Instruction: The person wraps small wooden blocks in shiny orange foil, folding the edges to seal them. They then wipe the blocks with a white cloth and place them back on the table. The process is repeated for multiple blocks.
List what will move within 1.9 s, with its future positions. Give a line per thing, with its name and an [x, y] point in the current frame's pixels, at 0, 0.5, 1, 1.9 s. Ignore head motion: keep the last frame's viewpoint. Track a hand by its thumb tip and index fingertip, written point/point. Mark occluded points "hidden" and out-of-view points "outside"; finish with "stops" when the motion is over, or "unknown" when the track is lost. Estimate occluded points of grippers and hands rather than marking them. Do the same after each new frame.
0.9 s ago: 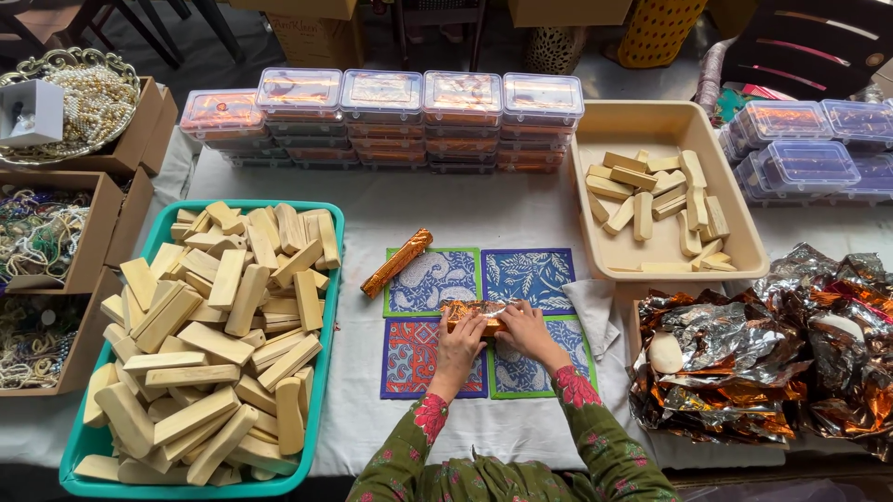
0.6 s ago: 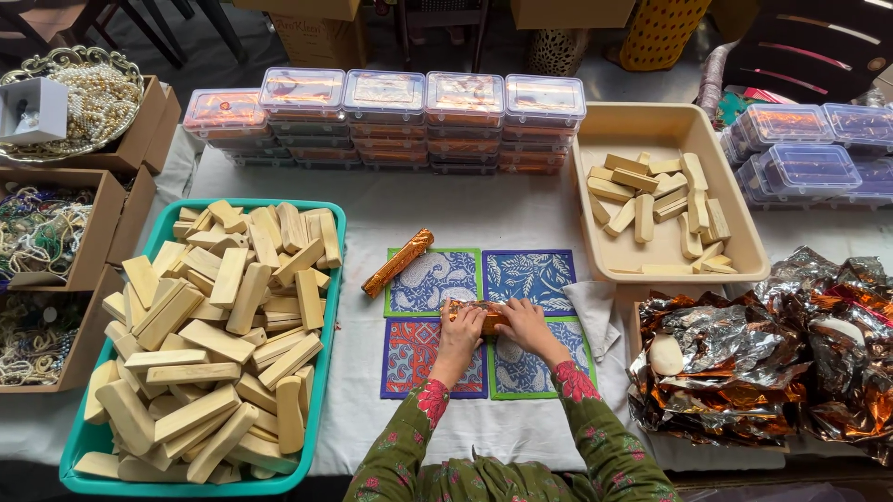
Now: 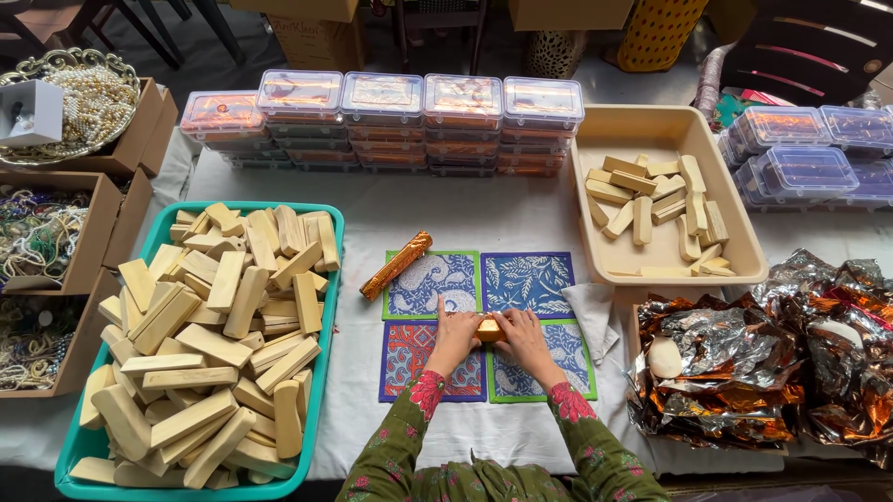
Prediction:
left hand: [477, 342]/[482, 318] [473, 344]/[480, 323] [485, 338]/[479, 320] [496, 344]/[490, 330]
right hand: [497, 341]/[494, 308] [494, 344]/[492, 320] [493, 335]/[499, 305] [504, 336]/[494, 329]

